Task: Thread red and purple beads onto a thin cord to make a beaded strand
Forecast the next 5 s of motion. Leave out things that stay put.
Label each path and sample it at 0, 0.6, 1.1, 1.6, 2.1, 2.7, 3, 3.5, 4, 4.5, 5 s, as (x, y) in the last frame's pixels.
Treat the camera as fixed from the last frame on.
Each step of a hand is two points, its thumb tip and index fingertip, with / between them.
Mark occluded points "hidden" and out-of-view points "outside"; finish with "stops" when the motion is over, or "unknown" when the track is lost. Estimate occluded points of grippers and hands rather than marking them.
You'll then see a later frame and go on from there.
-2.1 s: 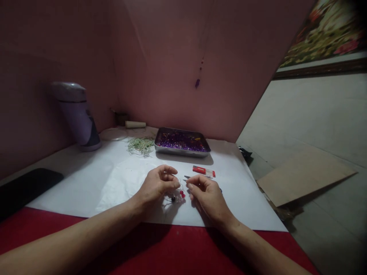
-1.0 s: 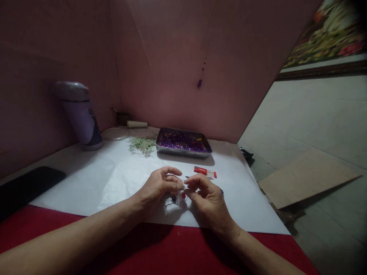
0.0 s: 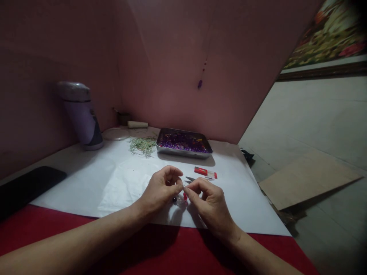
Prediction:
left hand: (186, 185)/(181, 177) (181, 190)/(186, 181) (184, 190)/(188, 183) (187, 187)/(187, 190) (182, 187)/(184, 189) (185, 191)/(186, 193) (184, 190)/(186, 193) (185, 190)/(185, 195) (183, 188)/(185, 194) (183, 189)/(186, 193) (181, 189)/(183, 193)
right hand: (187, 188)/(189, 198) (187, 189)/(188, 200) (187, 188)/(187, 192) (186, 188)/(190, 193) (186, 184)/(189, 190) (186, 186)/(190, 189) (187, 186)/(190, 190) (190, 183)/(187, 183) (185, 191)/(185, 192) stops

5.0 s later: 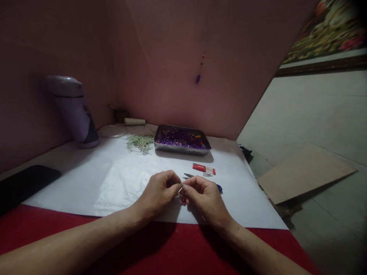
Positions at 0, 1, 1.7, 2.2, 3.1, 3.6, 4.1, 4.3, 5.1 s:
left hand: (178, 186)/(181, 190) (182, 178)/(183, 182) (178, 183)/(182, 183) (181, 185)/(182, 187) (180, 183)/(180, 188) (183, 181)/(184, 186) (180, 184)/(180, 189) (180, 183)/(180, 189) (182, 184)/(184, 185)

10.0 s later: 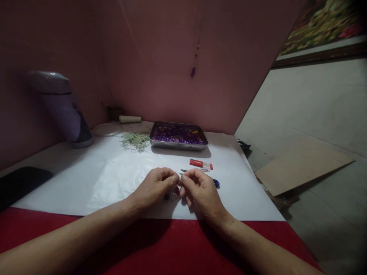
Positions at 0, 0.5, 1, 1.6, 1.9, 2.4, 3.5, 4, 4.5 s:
left hand: (181, 180)/(179, 187) (181, 184)/(179, 183) (182, 180)/(177, 179) (183, 181)/(178, 182) (183, 180)/(178, 182) (184, 182)/(178, 185) (183, 181)/(177, 186) (181, 178)/(176, 181) (180, 176)/(176, 181)

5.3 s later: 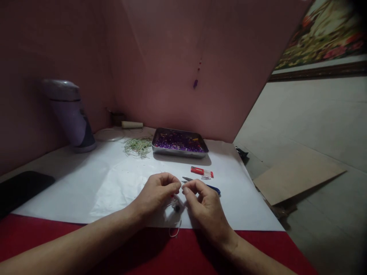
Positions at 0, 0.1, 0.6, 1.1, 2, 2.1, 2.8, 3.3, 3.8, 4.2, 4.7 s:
right hand: (185, 188)/(184, 194) (185, 185)/(184, 190) (188, 186)/(186, 189) (183, 188)/(184, 192) (183, 188)/(185, 193) (184, 188)/(186, 192) (183, 185)/(187, 187) (184, 184)/(187, 190) (182, 186)/(186, 192) (184, 185)/(188, 190) (185, 184)/(188, 189)

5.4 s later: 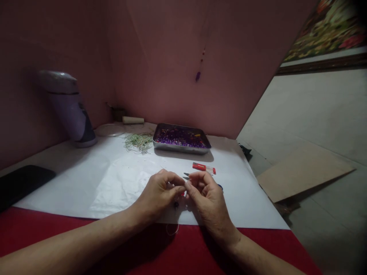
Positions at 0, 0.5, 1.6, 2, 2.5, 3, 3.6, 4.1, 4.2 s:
left hand: (185, 187)/(186, 189) (180, 183)/(181, 188) (181, 185)/(183, 186) (180, 184)/(184, 183) (184, 186)/(185, 185) (183, 184)/(184, 187) (181, 178)/(182, 184) (182, 186)/(182, 189) (181, 186)/(182, 189)
right hand: (186, 182)/(190, 178) (184, 182)/(185, 180) (182, 184)/(184, 189) (183, 183)/(184, 188) (183, 183)/(185, 188) (183, 184)/(186, 190) (185, 185)/(189, 190) stops

